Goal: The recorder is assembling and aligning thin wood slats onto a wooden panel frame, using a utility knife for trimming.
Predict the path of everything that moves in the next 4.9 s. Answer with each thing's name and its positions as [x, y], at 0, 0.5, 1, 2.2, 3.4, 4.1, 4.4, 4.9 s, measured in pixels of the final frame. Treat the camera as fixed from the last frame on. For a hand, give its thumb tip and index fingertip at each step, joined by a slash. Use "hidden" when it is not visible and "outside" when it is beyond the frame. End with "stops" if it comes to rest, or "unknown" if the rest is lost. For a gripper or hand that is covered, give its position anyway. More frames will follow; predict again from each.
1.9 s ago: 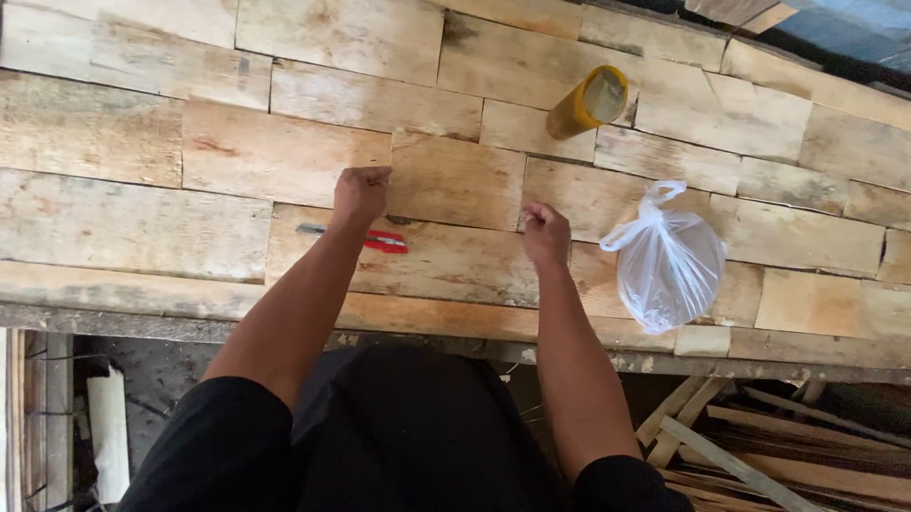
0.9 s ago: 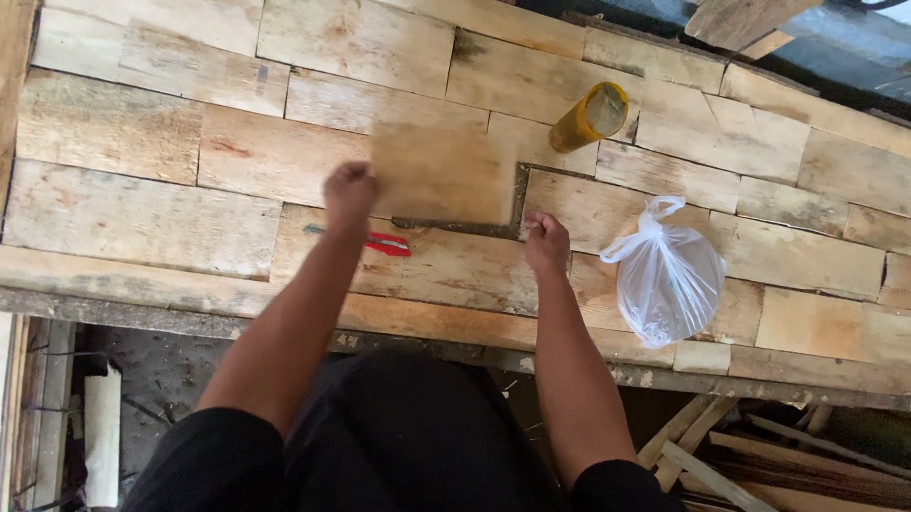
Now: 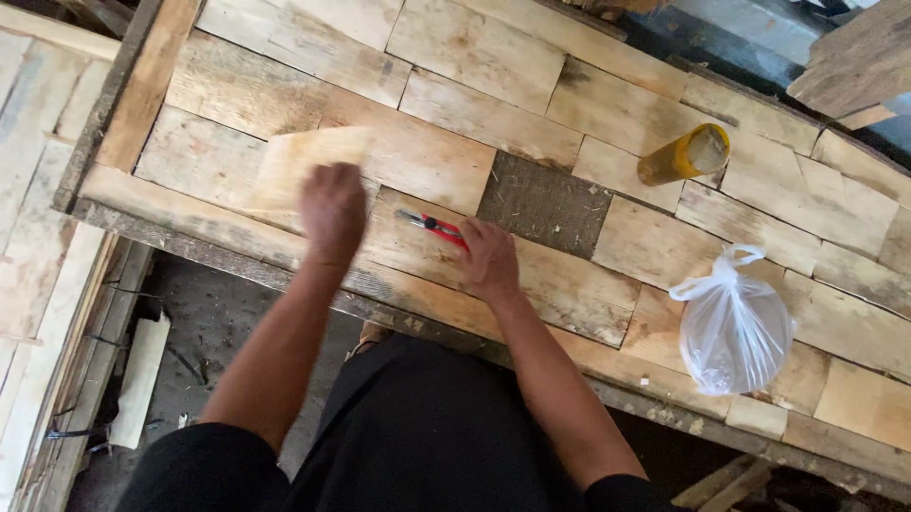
short tan wood veneer slat: [310, 171] [333, 177] stops
red utility knife: [443, 229] [446, 230] [483, 245] [404, 164] [408, 168] [412, 183] [414, 194] [415, 206]
left hand: [354, 186]/[354, 179] [406, 197]/[408, 183] [366, 229]/[387, 157] [402, 207]/[391, 155] [397, 197]/[384, 149] stops
right hand: [456, 249]/[464, 227] [458, 241]/[455, 226] [476, 261]/[492, 246] [405, 188]/[403, 142] [413, 190]/[406, 147] [422, 199]/[410, 163] [423, 210]/[412, 171] [418, 235]/[415, 186]

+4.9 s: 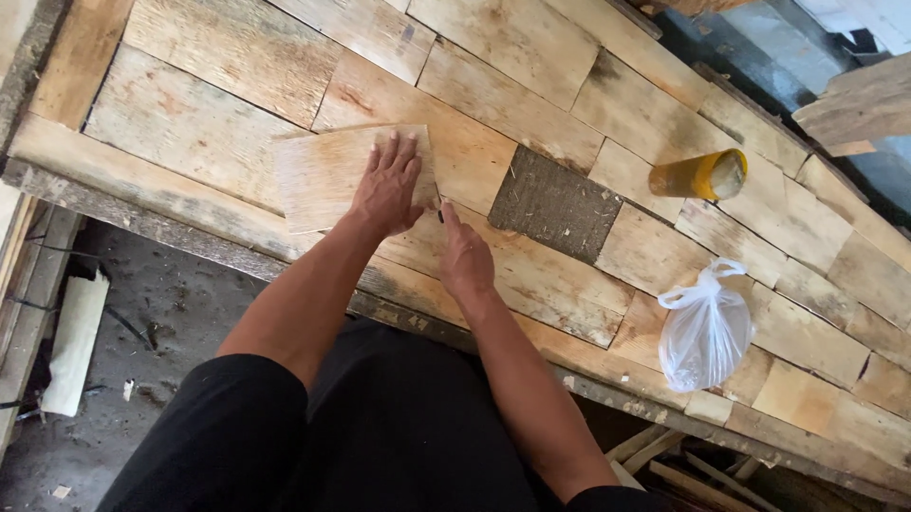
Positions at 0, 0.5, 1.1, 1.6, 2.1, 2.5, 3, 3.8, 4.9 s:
red utility knife: [441, 215] [444, 229] [434, 165] [430, 162] [432, 164] [432, 177] [440, 206] [436, 176] [435, 178]
right hand: [449, 252]/[450, 201] [456, 266]/[452, 220] [446, 194]/[444, 150] [437, 186]/[442, 141] [436, 184]/[438, 149] [444, 200]/[438, 160] [452, 230]/[445, 191] [441, 198]/[444, 162] [449, 213]/[443, 167]

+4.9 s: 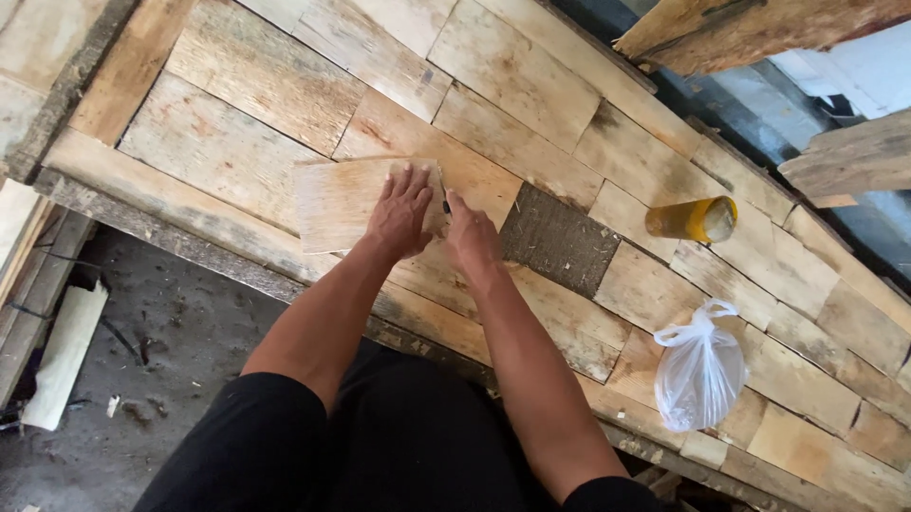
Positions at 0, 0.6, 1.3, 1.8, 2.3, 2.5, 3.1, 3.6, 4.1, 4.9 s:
short tan wood veneer slat: [369, 205] [369, 209] [370, 208] [372, 209] [367, 211] [367, 210] [371, 209] [377, 214] [386, 230] [342, 252]
red utility knife: [447, 206] [461, 245] [448, 194] [461, 244] [447, 193] [444, 195] [472, 250] [488, 316] [482, 330] [482, 330]
left hand: [432, 238]/[427, 186] [429, 241]/[428, 189] [432, 239]/[429, 190] [430, 244]/[429, 193] [429, 242]/[427, 189] [430, 239]/[428, 189] [429, 242]/[429, 191] [424, 266]/[430, 174] [424, 287]/[435, 196] [382, 306]/[401, 220]
right hand: [459, 239]/[455, 196] [467, 266]/[460, 230] [453, 224]/[455, 178] [467, 265]/[460, 233] [450, 208]/[454, 176] [450, 223]/[453, 179] [465, 275]/[463, 249] [482, 324]/[492, 317] [455, 218]/[459, 218] [468, 198]/[462, 182]

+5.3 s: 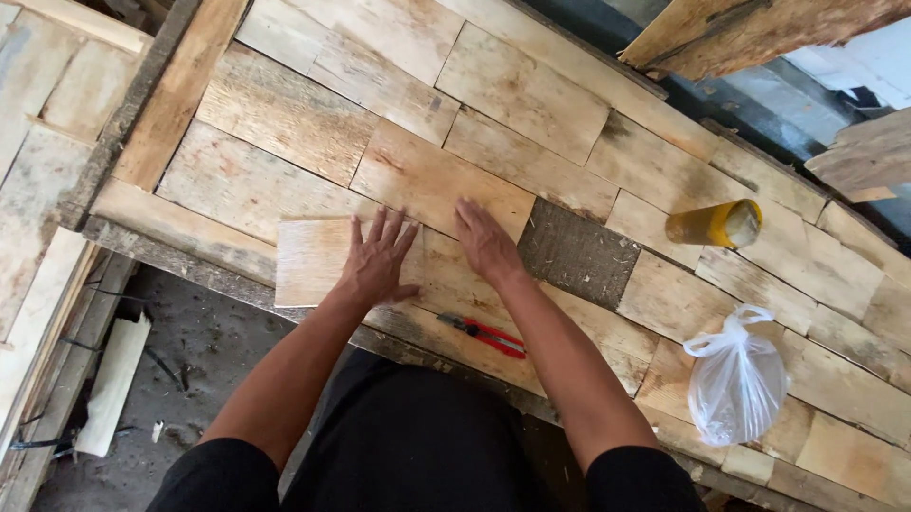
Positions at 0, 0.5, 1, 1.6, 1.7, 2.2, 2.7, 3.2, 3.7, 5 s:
left hand: [421, 293]/[414, 220] [421, 291]/[414, 218] [425, 292]/[417, 219] [424, 295]/[416, 221] [423, 293]/[417, 220] [425, 291]/[419, 219] [423, 287]/[414, 219] [420, 288]/[411, 220] [421, 288]/[411, 221] [396, 317]/[409, 229]
right hand: [458, 218]/[459, 200] [459, 217]/[440, 191] [454, 228]/[451, 216] [472, 240]/[471, 237] [469, 237]/[470, 236] [517, 324]/[523, 326] [530, 329]/[530, 336] [456, 237]/[463, 222] [467, 242]/[470, 236] [484, 261]/[484, 264]

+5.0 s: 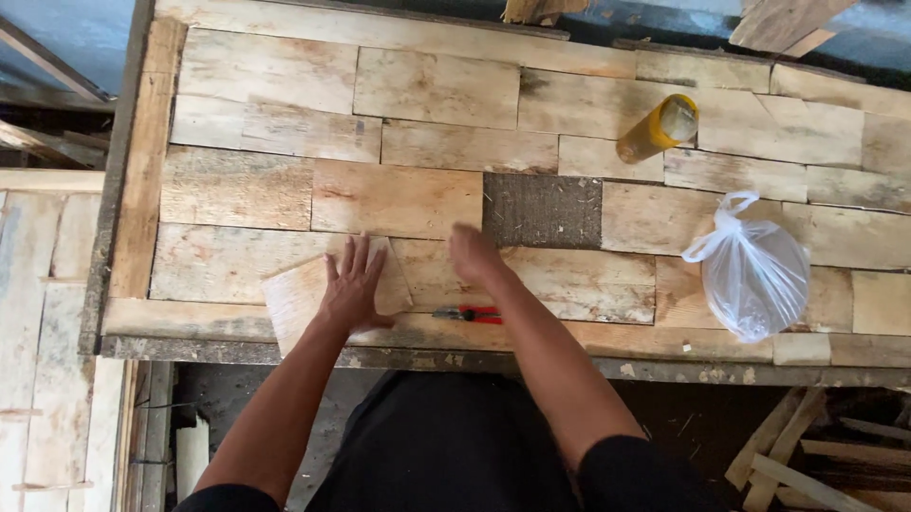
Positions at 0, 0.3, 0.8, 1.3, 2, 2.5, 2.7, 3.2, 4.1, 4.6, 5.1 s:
short tan wood veneer slat: [336, 293] [327, 286] [337, 185] [518, 218] [539, 209] stops
left hand: [397, 331]/[379, 248] [389, 316]/[375, 274] [301, 226]/[289, 231] [482, 236]/[467, 227] [463, 224]/[485, 197] [477, 224]/[489, 196] [476, 221]/[489, 195] [483, 220]/[482, 190] [480, 222]/[491, 189] [489, 224]/[491, 185] [532, 241]/[540, 197]
right hand: [463, 251]/[464, 254] [498, 356]/[502, 355] [459, 314]/[464, 271] [584, 236]/[596, 221] [595, 217]/[606, 203] [598, 210]/[607, 198] [594, 213]/[606, 198] [593, 211]/[607, 195] [598, 209]/[607, 193] [621, 227]/[635, 207] [637, 238]/[655, 219]

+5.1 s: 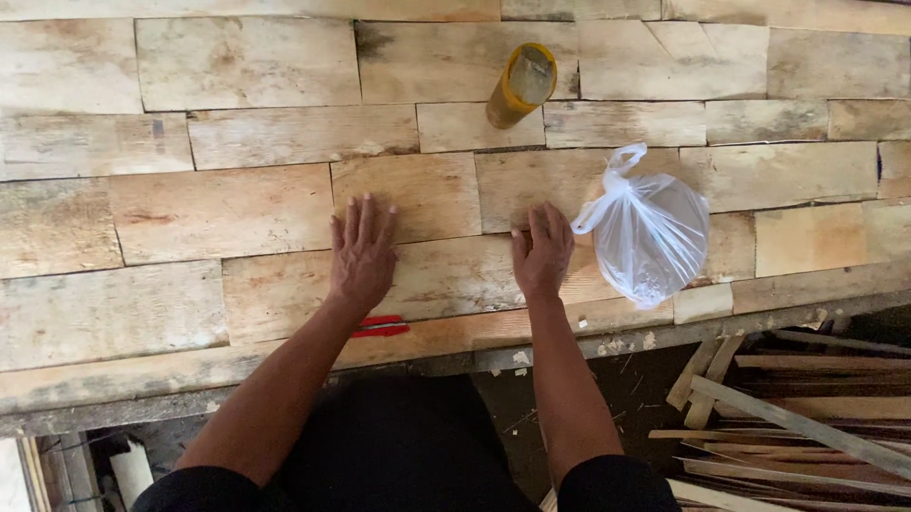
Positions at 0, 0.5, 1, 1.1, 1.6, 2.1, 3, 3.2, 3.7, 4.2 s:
red utility knife: [373, 327] [373, 327] [373, 327] [373, 327] [373, 327] [373, 327] [373, 327] [347, 336] [361, 343] [507, 247]
left hand: [396, 255]/[392, 207] [400, 253]/[400, 212] [400, 255]/[397, 211] [399, 254]/[397, 210] [402, 254]/[399, 209] [400, 250]/[397, 207] [318, 207]/[338, 187] [314, 226]/[342, 199] [376, 229]/[406, 201] [429, 267]/[444, 233]
right hand: [516, 232]/[532, 209] [490, 229]/[493, 212] [499, 233]/[489, 212] [503, 241]/[495, 186] [526, 233]/[488, 168] [525, 234]/[486, 171] [375, 351]/[380, 328] [373, 342]/[372, 328] [371, 352]/[379, 335] [513, 271]/[515, 245]

